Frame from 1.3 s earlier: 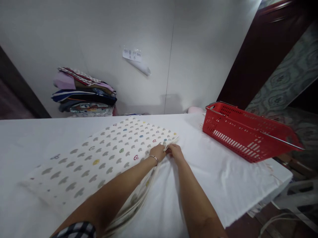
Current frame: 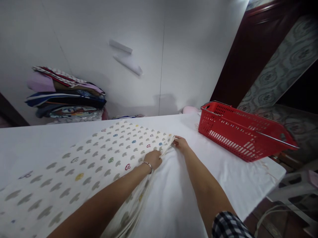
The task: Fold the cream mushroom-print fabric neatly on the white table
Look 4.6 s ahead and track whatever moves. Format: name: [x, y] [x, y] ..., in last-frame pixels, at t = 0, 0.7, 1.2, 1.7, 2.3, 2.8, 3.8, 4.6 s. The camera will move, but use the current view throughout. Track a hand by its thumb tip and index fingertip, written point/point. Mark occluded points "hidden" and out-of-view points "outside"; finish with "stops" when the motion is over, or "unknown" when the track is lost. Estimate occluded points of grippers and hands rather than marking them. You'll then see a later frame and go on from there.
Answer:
cream mushroom-print fabric: [99, 172] [99, 172] [100, 172] [101, 173] [100, 174] [100, 174] [102, 172] [106, 169]
left hand: [159, 158]/[160, 157] [160, 159]/[161, 158] [162, 157]/[162, 157] [166, 159]/[166, 158] [166, 160]/[166, 159] [165, 151]/[164, 152] [144, 135]/[140, 130] [142, 149]/[141, 142]
right hand: [173, 139]/[172, 137] [175, 135]/[175, 138] [173, 134]/[175, 135] [175, 137]/[175, 137] [174, 143]/[172, 142] [168, 152]/[168, 151] stops

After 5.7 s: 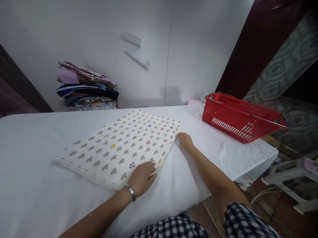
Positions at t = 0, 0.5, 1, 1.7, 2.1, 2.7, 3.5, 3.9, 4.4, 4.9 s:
left hand: [156, 174]/[156, 173] [169, 153]/[165, 150] [164, 149]/[163, 153] [166, 151]/[171, 149] [168, 149]/[167, 149] [163, 146]/[165, 148] stops
right hand: [180, 136]/[177, 135] [180, 142]/[176, 140] [178, 143]/[175, 142] [177, 144]/[173, 143] [177, 144]/[173, 143] [176, 144]/[172, 142] [175, 143]/[171, 141] [175, 143]/[172, 142] [174, 143]/[175, 145] [168, 143]/[170, 147]

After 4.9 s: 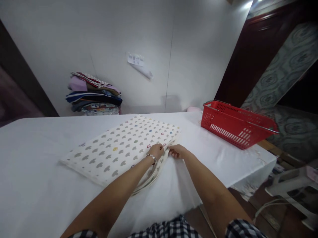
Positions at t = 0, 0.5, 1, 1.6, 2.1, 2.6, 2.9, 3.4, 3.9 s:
left hand: [162, 149]/[164, 150] [163, 149]/[164, 150] [165, 150]/[166, 150] [167, 153]/[167, 154] [162, 146]/[162, 145] [151, 144]/[147, 139] [160, 148]/[158, 146] [165, 161]/[164, 158] [166, 158]/[162, 157]

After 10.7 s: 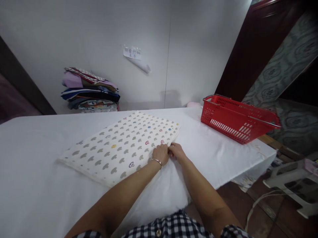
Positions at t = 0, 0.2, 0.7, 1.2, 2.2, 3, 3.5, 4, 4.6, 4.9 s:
left hand: [167, 153]/[166, 149] [168, 152]/[166, 150] [164, 154]/[165, 153] [163, 154]/[165, 154] [162, 153]/[165, 155] [163, 154]/[165, 155] [163, 154]/[165, 155] [165, 154]/[165, 154] [170, 147]/[166, 148] [178, 140]/[174, 137]
right hand: [168, 149]/[167, 147] [169, 149]/[166, 147] [174, 142]/[173, 143] [182, 129]/[181, 128] [184, 128]/[183, 128] [184, 128]/[182, 128] [172, 129]/[174, 124] [181, 125]/[180, 125] [181, 134]/[184, 131] [182, 134]/[183, 132]

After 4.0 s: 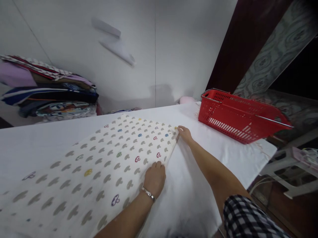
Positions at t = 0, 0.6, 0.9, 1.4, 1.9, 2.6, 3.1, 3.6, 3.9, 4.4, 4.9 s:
left hand: [162, 171]/[163, 171] [169, 163]/[163, 162] [176, 150]/[171, 145] [173, 145]/[170, 146] [171, 147]/[170, 146] [171, 146]/[172, 147] [174, 146]/[172, 145] [170, 143]/[170, 143] stops
right hand: [178, 129]/[177, 128] [180, 140]/[182, 136] [180, 141]/[181, 137] [178, 142]/[177, 142] [176, 144]/[175, 146] [175, 145]/[174, 146] [176, 144]/[176, 146] [177, 144]/[177, 146] [176, 144]/[177, 146] [174, 145]/[174, 147] [174, 145]/[174, 146]

